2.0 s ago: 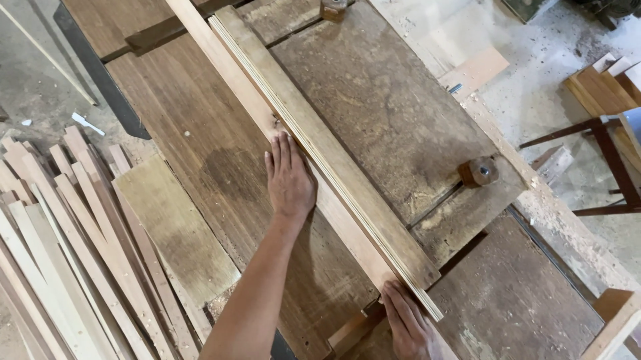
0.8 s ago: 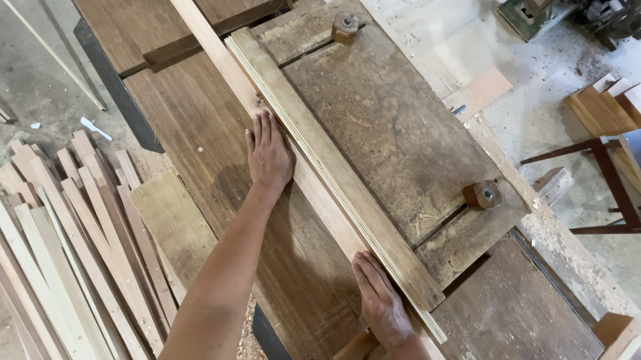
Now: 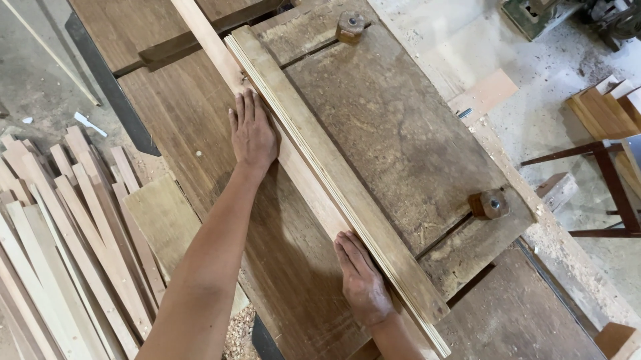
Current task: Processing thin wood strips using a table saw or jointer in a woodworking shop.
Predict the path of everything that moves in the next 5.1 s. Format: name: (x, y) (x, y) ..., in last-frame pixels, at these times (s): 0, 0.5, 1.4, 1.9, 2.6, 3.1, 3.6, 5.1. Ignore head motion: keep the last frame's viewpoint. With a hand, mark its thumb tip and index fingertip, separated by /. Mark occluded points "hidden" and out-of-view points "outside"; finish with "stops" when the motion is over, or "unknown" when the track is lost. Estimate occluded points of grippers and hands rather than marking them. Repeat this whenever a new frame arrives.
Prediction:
long pale wood strip with a knot: (286, 152) (274, 135) (258, 109) (253, 100) (245, 88) (224, 62) (205, 40) (184, 12)
left hand: (265, 123)/(251, 93) (253, 100)/(242, 79) (288, 150)/(274, 124) (288, 138)/(268, 112) (268, 125)/(254, 95) (252, 97)/(237, 72) (242, 75)/(225, 56) (213, 49)/(195, 32)
right hand: (351, 261)/(337, 242) (337, 244)/(325, 224) (321, 216)/(309, 193) (321, 221)/(308, 190) (342, 246)/(323, 215) (314, 213)/(304, 187) (297, 189)/(287, 162) (269, 134)/(254, 109)

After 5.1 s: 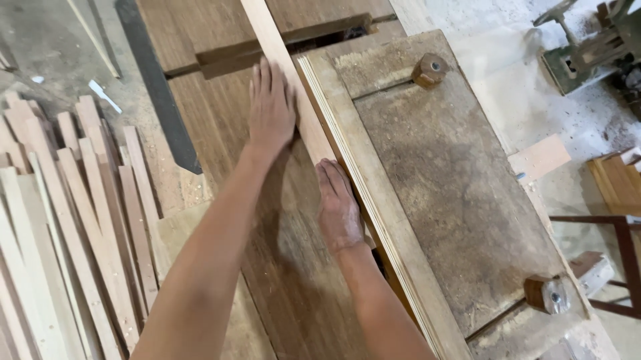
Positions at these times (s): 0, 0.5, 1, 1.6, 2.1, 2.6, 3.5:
long pale wood strip with a knot: (273, 48) (229, 22) (176, 121) outside hidden hidden hidden
left hand: (290, 88)/(273, 64) (268, 240)/(255, 210) (228, 291)/(219, 250) outside outside unknown
right hand: (333, 195)/(324, 165) (299, 185)/(291, 152) (279, 351)/(260, 282) outside outside unknown

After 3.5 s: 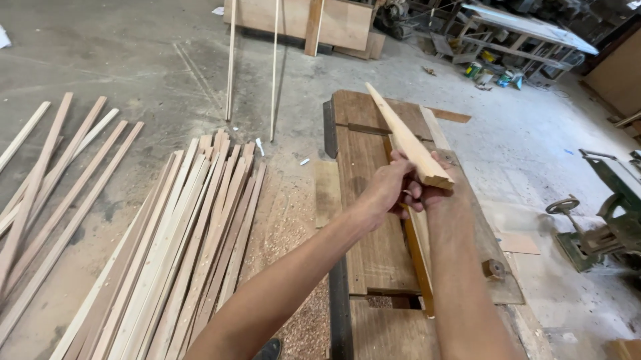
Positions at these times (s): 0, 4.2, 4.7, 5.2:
long pale wood strip with a knot: (400, 130) hidden outside outside
long pinkish wood strip: hidden (179, 326) (187, 313) (204, 284)
left hand: (408, 160)/(419, 182) outside unknown

